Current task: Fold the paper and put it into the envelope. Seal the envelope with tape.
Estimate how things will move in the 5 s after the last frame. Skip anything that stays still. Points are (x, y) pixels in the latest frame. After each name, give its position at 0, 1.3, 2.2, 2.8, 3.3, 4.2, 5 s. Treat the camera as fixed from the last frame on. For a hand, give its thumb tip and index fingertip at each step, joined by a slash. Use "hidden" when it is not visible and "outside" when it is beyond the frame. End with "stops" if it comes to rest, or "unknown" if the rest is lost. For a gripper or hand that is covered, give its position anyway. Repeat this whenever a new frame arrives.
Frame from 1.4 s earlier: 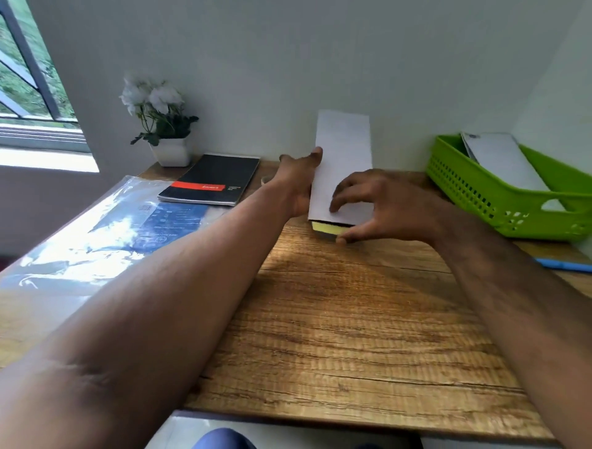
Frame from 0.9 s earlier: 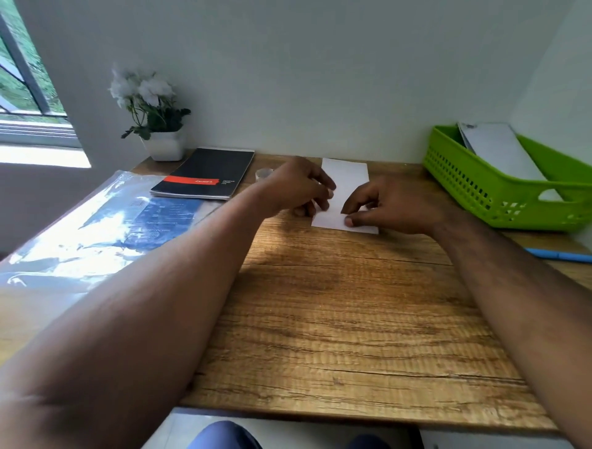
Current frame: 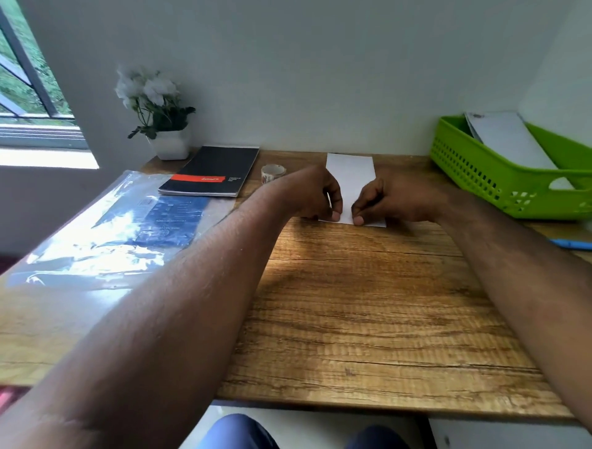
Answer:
white envelope: (352, 188) (364, 176) (343, 207) (339, 211) (351, 211) (351, 211) (337, 213)
small tape roll: (273, 173) (273, 173) (275, 175) (323, 159) (351, 170) (292, 165) (285, 175)
small reddish piece of tape: hidden hidden hidden hidden hidden (370, 165) (406, 199)
left hand: (334, 218)/(339, 214) (345, 195)/(352, 186) (273, 172)/(270, 151) (327, 163)/(320, 161) (347, 194)/(347, 182) (294, 163)/(291, 163) (394, 213)/(382, 209)
right hand: (353, 222)/(350, 218) (355, 197)/(358, 202) (359, 205)/(348, 190) (338, 197)/(335, 179) (354, 175)/(356, 151) (376, 158)/(374, 154) (409, 191)/(406, 190)

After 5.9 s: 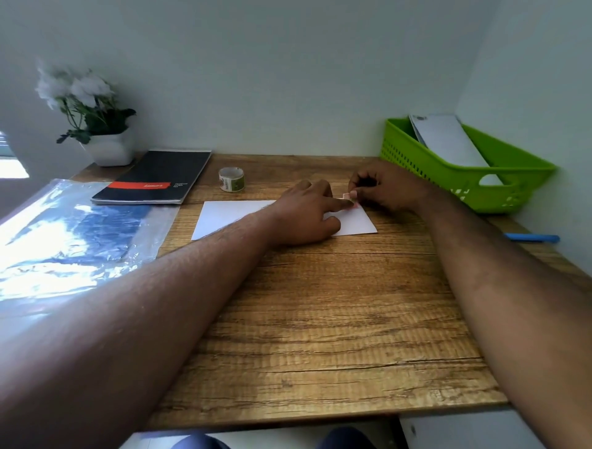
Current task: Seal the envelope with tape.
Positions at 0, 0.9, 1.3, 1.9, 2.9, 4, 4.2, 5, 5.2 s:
white envelope: (282, 218) (283, 217) (282, 217) (282, 217) (282, 217) (280, 217) (280, 218) (293, 161) (302, 137)
small reddish piece of tape: (350, 199) (351, 201) (352, 203) (351, 203) (347, 203) (349, 203) (349, 202) (372, 137) (380, 88)
left hand: (338, 214)/(354, 195) (336, 214)/(355, 199) (336, 214)/(355, 200) (336, 212)/(355, 203) (336, 211)/(341, 196) (333, 215)/(336, 194) (331, 215)/(320, 182) (274, 147)/(277, 133) (275, 127)/(278, 119)
right hand: (348, 194)/(347, 196) (349, 197)/(348, 195) (347, 199)/(346, 194) (342, 201)/(351, 197) (341, 206)/(349, 198) (347, 210)/(343, 185) (345, 205)/(339, 192) (366, 134)/(372, 128) (389, 98)/(397, 79)

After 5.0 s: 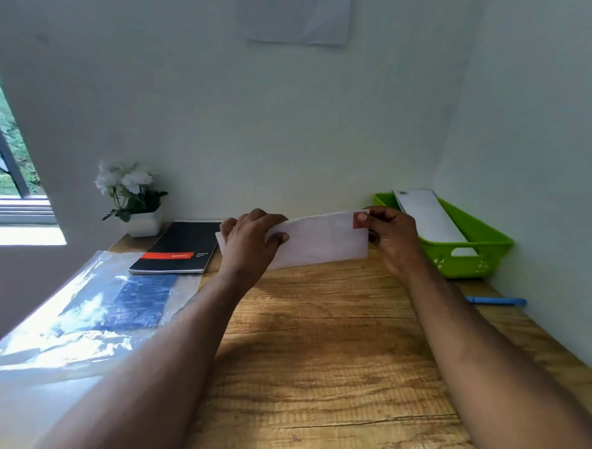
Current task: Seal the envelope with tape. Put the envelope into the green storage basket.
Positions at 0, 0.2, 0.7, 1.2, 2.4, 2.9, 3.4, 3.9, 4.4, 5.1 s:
white envelope: (298, 241) (304, 224) (392, 115) (431, 165) (426, 214) stops
small tape roll: (244, 249) (244, 249) (244, 249) (244, 249) (244, 249) (244, 249) (244, 249) (244, 249) (282, 259) (530, 314)
small reddish piece of tape: (360, 220) (363, 187) (375, 24) (406, 110) (410, 193) (407, 193) stops
left hand: (282, 228)/(285, 217) (283, 214)/(286, 208) (372, 137)/(376, 130) (421, 177)/(414, 161) (412, 184)/(428, 204) (422, 173)/(422, 192) (279, 245)/(276, 217) (233, 272)/(227, 260) (250, 277)/(237, 253) (453, 302)/(432, 283)
right hand: (355, 218)/(359, 214) (370, 195)/(376, 180) (431, 112)/(425, 106) (459, 160)/(457, 151) (418, 244)/(427, 214) (425, 243)/(435, 207) (308, 231)/(312, 200) (232, 254)/(249, 219) (262, 271)/(280, 242) (516, 324)/(530, 282)

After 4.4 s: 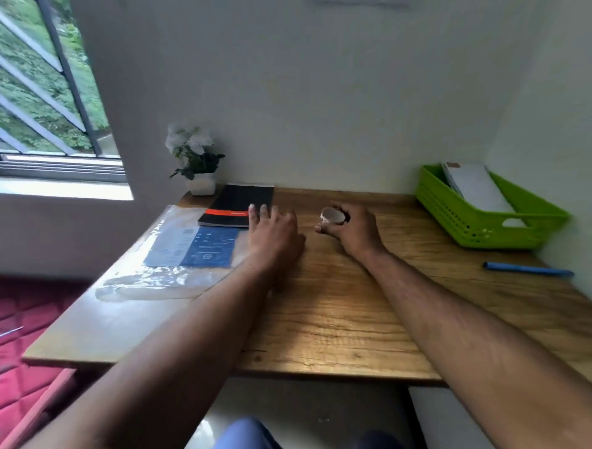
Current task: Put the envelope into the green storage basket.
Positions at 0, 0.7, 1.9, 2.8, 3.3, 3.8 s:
small tape roll: (332, 219) (572, 280) (568, 281) hidden hidden hidden
left hand: (302, 233)/(290, 212) (496, 267)/(475, 250) (495, 267)/(469, 250) (203, 221)/(207, 223) (208, 221)/(206, 223) (259, 215)/(256, 212)
right hand: (314, 228)/(330, 204) (559, 289)/(580, 251) (557, 290)/outside (250, 228)/(255, 208) (250, 227)/(253, 214) (281, 220)/(286, 207)

